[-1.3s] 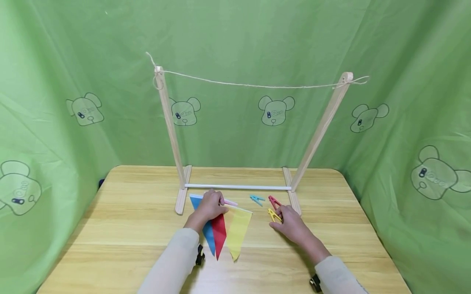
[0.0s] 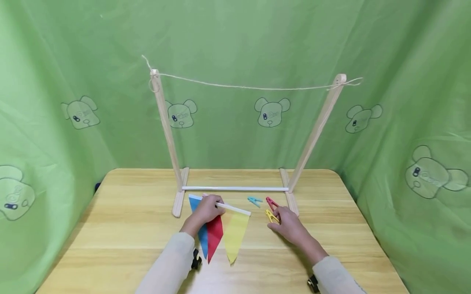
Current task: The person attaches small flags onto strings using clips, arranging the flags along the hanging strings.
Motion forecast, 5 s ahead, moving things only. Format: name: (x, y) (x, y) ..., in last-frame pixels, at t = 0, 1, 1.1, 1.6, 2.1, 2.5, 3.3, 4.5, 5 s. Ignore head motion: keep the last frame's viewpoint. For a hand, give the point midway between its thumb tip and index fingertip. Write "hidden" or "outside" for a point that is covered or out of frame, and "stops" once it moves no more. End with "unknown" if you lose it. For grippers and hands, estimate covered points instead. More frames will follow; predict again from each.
yellow triangular flag: (234, 229) (236, 224) (236, 224) (232, 221) (230, 216) (234, 214) (238, 202) (246, 184) (251, 175)
yellow clothespin: (272, 216) (272, 214) (272, 214) (272, 209) (273, 201) (273, 193) (278, 180) (286, 165) (288, 158)
left hand: (236, 209) (235, 205) (235, 204) (236, 200) (236, 196) (238, 193) (242, 186) (249, 170) (253, 159)
right hand: (282, 219) (284, 218) (285, 216) (285, 210) (285, 202) (285, 195) (293, 182) (301, 166) (303, 160)

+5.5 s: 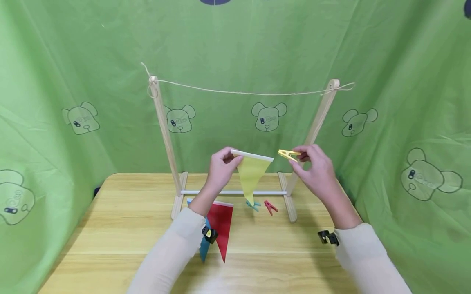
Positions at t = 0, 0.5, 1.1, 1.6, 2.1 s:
yellow triangular flag: (252, 171) (256, 163) (264, 153) (269, 145) (275, 140)
yellow clothespin: (288, 155) (293, 145) (294, 133) (296, 125) (303, 114)
left hand: (254, 156) (259, 149) (266, 138) (270, 130) (273, 124)
right hand: (304, 157) (308, 148) (310, 136) (312, 126) (319, 115)

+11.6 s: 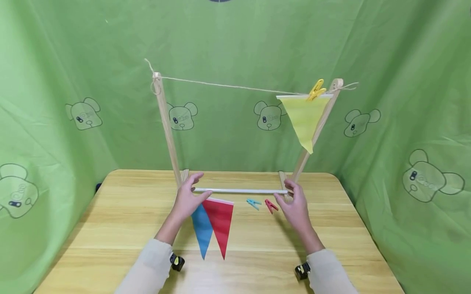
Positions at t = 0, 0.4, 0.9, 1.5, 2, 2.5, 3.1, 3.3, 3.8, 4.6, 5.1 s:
left hand: (220, 181) (220, 189) (220, 194) (220, 198) (219, 199) (219, 200) stops
right hand: (291, 186) (285, 194) (283, 200) (283, 206) stops

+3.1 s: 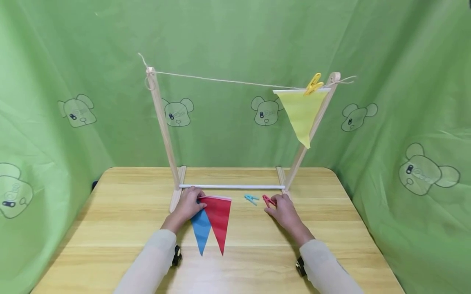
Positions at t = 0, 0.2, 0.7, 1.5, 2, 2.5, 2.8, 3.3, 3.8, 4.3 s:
red triangular flag: (218, 216) (218, 216) (218, 216) (218, 218) (218, 218) (219, 217) (219, 216) (218, 215) (219, 212) (218, 206)
red clothespin: (269, 201) (268, 201) (268, 200) (269, 201) (270, 201) (270, 200) (270, 198) (272, 196) (270, 190) (271, 186)
left hand: (218, 200) (217, 200) (217, 201) (217, 200) (216, 200) (216, 199) (216, 198) (217, 197) (217, 195) (216, 190)
right hand: (279, 204) (279, 204) (279, 204) (279, 205) (280, 205) (280, 202) (281, 200) (283, 197) (282, 192) (282, 187)

